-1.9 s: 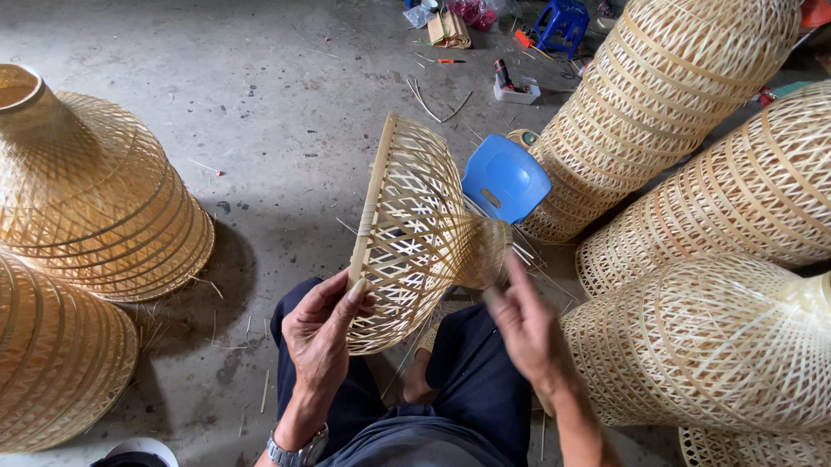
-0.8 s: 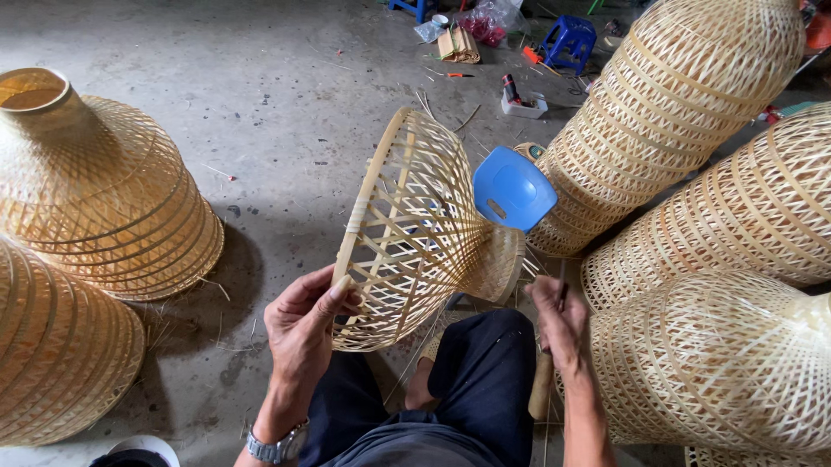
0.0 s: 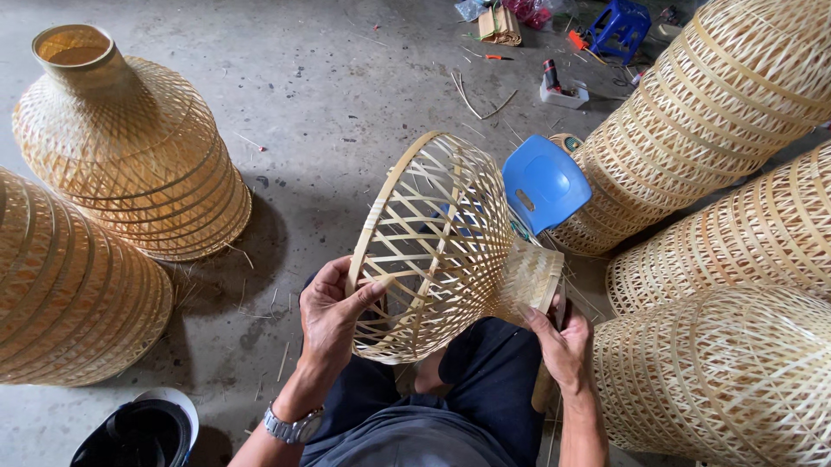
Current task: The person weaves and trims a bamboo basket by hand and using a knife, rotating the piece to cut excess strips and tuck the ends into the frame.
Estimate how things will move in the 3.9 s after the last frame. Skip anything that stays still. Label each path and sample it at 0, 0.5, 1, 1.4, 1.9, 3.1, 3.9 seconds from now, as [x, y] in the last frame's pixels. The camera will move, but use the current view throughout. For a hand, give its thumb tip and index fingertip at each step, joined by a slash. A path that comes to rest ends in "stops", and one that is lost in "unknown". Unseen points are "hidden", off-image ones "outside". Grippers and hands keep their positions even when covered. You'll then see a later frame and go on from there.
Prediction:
woven bamboo basket: [448, 250] [448, 254] [444, 252] [441, 260] [439, 269] [448, 252] [442, 263]
knife with wooden handle: [551, 348] [551, 346] [544, 349] [542, 351] [535, 356] [553, 356] [541, 357]
left hand: [381, 284]/[370, 259] [380, 286]/[363, 262] [362, 271]/[352, 267] [371, 270]/[358, 251] [406, 299]/[353, 235] [357, 235]/[366, 223] [366, 244]/[367, 233]
right hand: [528, 311]/[527, 301] [530, 311]/[528, 305] [521, 309]/[521, 303] [520, 309]/[520, 303] [508, 310]/[515, 312] [527, 327]/[532, 337] [519, 329]/[518, 332]

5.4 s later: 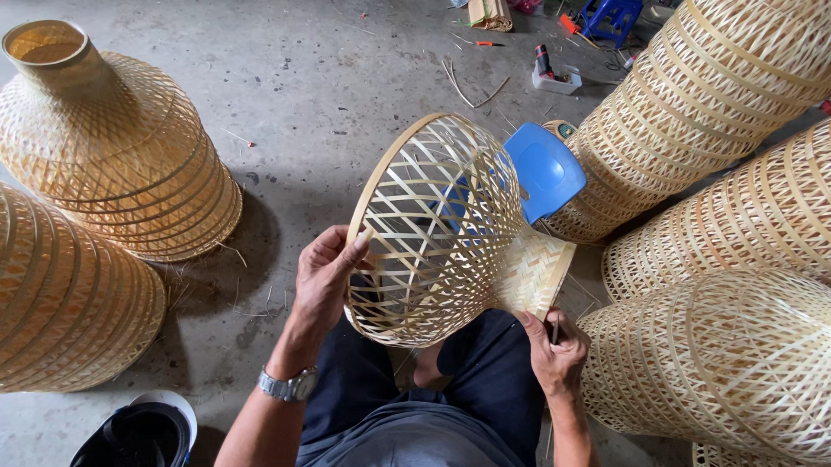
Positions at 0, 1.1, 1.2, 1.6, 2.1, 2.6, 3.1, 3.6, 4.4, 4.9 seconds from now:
woven bamboo basket: [452, 237] [443, 247] [442, 247] [451, 242] [448, 242] [448, 251] [446, 263] [456, 266] [454, 258] [452, 256]
left hand: [362, 240]/[370, 234] [360, 230]/[364, 223] [360, 232]/[364, 224] [357, 242]/[366, 216] [348, 244]/[356, 230] [353, 242]/[374, 223] [366, 232]/[370, 217] [399, 280]/[381, 217] [351, 268]/[358, 241] [347, 267]/[344, 248]
right hand: [525, 315]/[535, 319] [515, 321]/[523, 326] [516, 322]/[523, 326] [523, 325]/[533, 330] [514, 328]/[530, 343] [527, 323]/[533, 334] [527, 316]/[533, 331] [531, 310]/[539, 316] [531, 320]/[538, 326] [528, 325]/[535, 329]

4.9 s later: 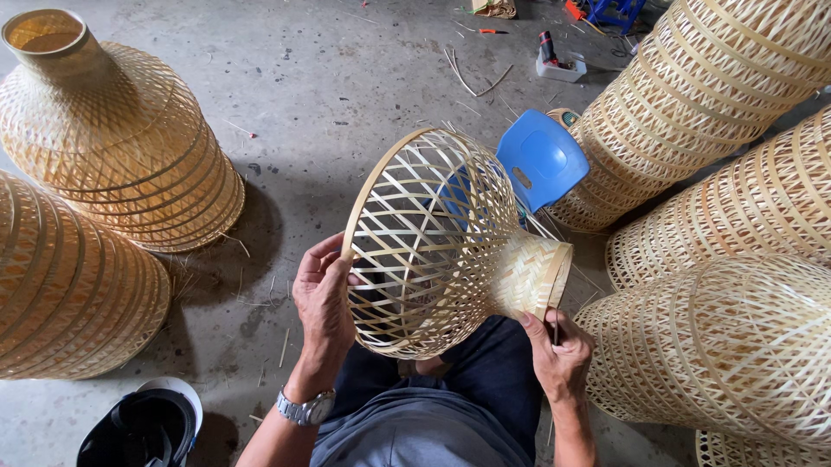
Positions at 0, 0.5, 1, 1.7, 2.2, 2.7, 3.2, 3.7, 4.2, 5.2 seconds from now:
woven bamboo basket: [449, 246] [445, 258] [453, 244] [457, 231] [458, 226] [464, 219] [456, 239] [431, 220] [437, 225] [443, 230]
knife with wooden handle: [553, 341] [552, 331] [554, 334] [551, 332] [550, 329] [555, 331] [557, 334] [490, 308] [484, 300] [469, 296]
left hand: [344, 258]/[341, 239] [343, 259]/[354, 233] [363, 256]/[365, 240] [373, 250]/[373, 233] [368, 265]/[371, 253] [368, 202]/[386, 202] [392, 217]/[399, 220] [383, 222]/[395, 223] [391, 230]/[403, 228] [377, 236]/[401, 228]
right hand: [526, 316]/[533, 320] [527, 305]/[532, 313] [529, 307]/[537, 324] [533, 300]/[529, 308] [535, 291]/[536, 309] [536, 299]/[534, 298] [539, 304]/[535, 301] [461, 292]/[474, 248] [448, 285]/[423, 244] [433, 289]/[434, 252]

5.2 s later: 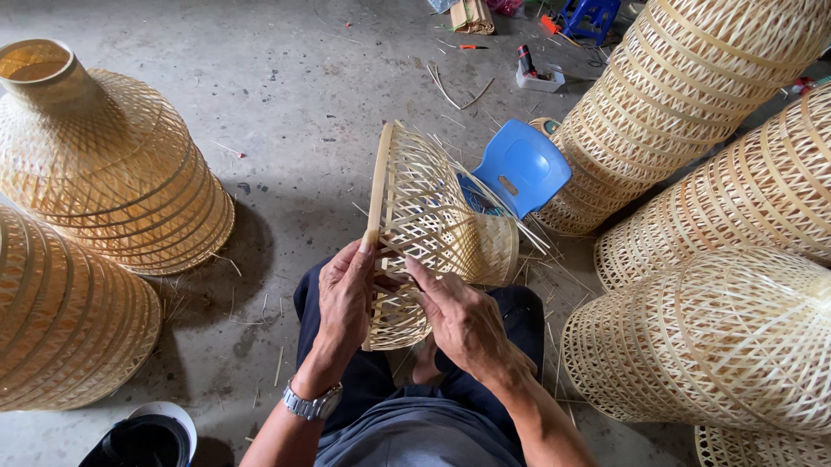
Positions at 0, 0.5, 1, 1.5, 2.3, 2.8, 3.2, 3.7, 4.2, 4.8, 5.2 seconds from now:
woven bamboo basket: [428, 236] [400, 234] [404, 242] [407, 241] [407, 252] [416, 253] [426, 244] [439, 227] [435, 208] [384, 145] [381, 161]
knife with wooden handle: [457, 300] [523, 312] [512, 296] [518, 310] [521, 309] [527, 318] [536, 315] [549, 318] [552, 322] [526, 273] [517, 253]
left hand: [364, 245]/[387, 236] [290, 250]/[315, 245] [337, 265]/[294, 222] [312, 259]/[318, 239] [317, 248]/[326, 239] [341, 265]/[345, 244] [351, 286]/[346, 250] [343, 287]/[299, 241] [363, 287]/[355, 269] [312, 255]/[304, 248] [253, 239]/[274, 222]
right hand: [421, 295]/[421, 258] [492, 276]/[512, 288] [476, 279]/[491, 295] [485, 295]/[493, 301] [488, 291]/[495, 294] [498, 288]/[503, 295] [509, 289]/[517, 299] [522, 293]/[529, 305] [518, 293]/[530, 306] [488, 247]/[499, 252] [483, 237]/[488, 245]

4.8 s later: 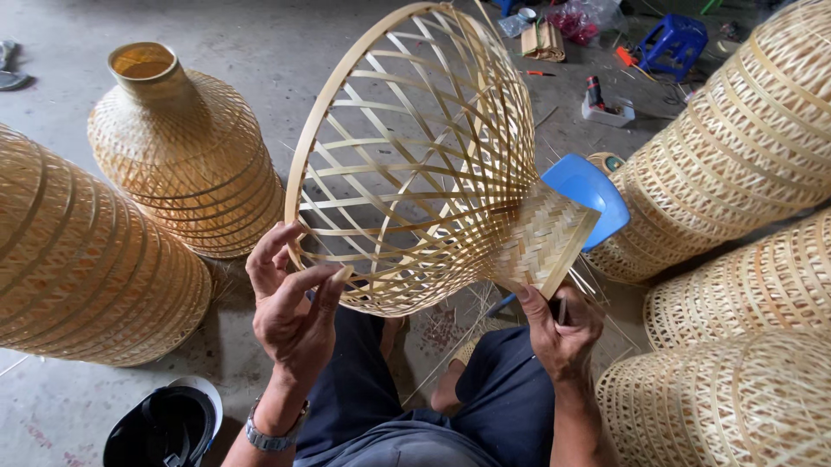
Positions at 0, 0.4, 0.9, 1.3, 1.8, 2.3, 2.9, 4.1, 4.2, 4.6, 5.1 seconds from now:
woven bamboo basket: [431, 175] [427, 188] [384, 175] [392, 187] [391, 189] [415, 202] [445, 211] [451, 217] [451, 218] [451, 223] [451, 229]
knife with wooden handle: [561, 322] [555, 298] [459, 302] [434, 290] [544, 293] [523, 296] [538, 308] [548, 316] [548, 317] [551, 320] [552, 323]
left hand: [347, 276]/[341, 268] [295, 251]/[318, 236] [296, 246]/[303, 236] [294, 249]/[305, 239] [289, 250]/[300, 241] [293, 258]/[320, 270] [375, 228]/[353, 201] [362, 216]/[364, 204] [362, 217]/[363, 207] [350, 220]/[366, 214] [361, 228]/[371, 217]
right hand: [524, 288]/[536, 294] [520, 276]/[525, 283] [450, 295]/[454, 257] [400, 277]/[406, 231] [565, 231]/[542, 243] [510, 262]/[522, 282] [522, 275]/[539, 305] [527, 293]/[541, 320] [528, 294]/[534, 317] [532, 293]/[528, 295] [535, 293]/[533, 309]

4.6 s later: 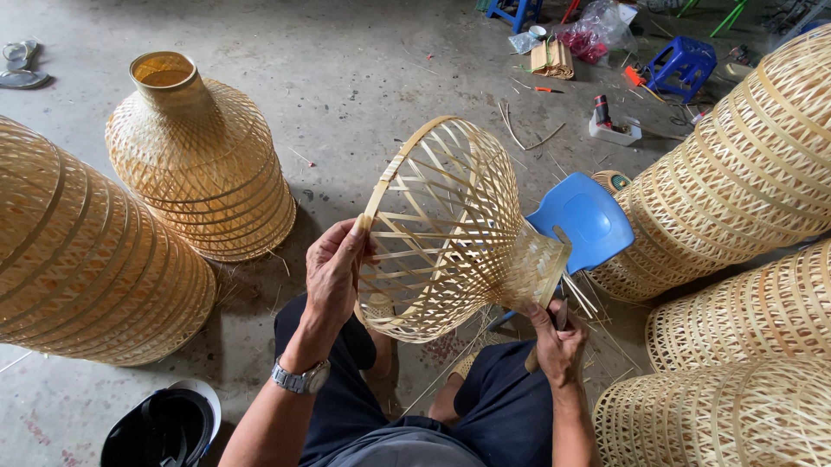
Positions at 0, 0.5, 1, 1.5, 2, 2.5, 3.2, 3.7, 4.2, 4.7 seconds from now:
woven bamboo basket: [454, 233] [454, 240] [457, 240] [453, 265] [476, 268] [481, 247] [471, 234] [461, 246] stops
knife with wooden handle: [549, 333] [550, 336] [553, 337] [557, 342] [591, 345] [608, 348] [573, 352] [562, 361] stops
left hand: [356, 228]/[372, 223] [366, 235]/[377, 225] [376, 238]/[378, 224] [373, 238]/[380, 227] [365, 242]/[378, 232] [364, 249]/[378, 238] [363, 270]/[374, 251] [356, 276]/[371, 261] [369, 260]/[377, 250] [373, 246]/[382, 232]
right hand: [531, 306]/[527, 307] [535, 306]/[532, 321] [536, 304]/[528, 313] [537, 302]/[534, 319] [558, 312]/[567, 312] [573, 314]/[581, 306] [551, 321]/[554, 334] [543, 329]/[537, 342] [544, 331]/[540, 331] [539, 333]/[536, 337]

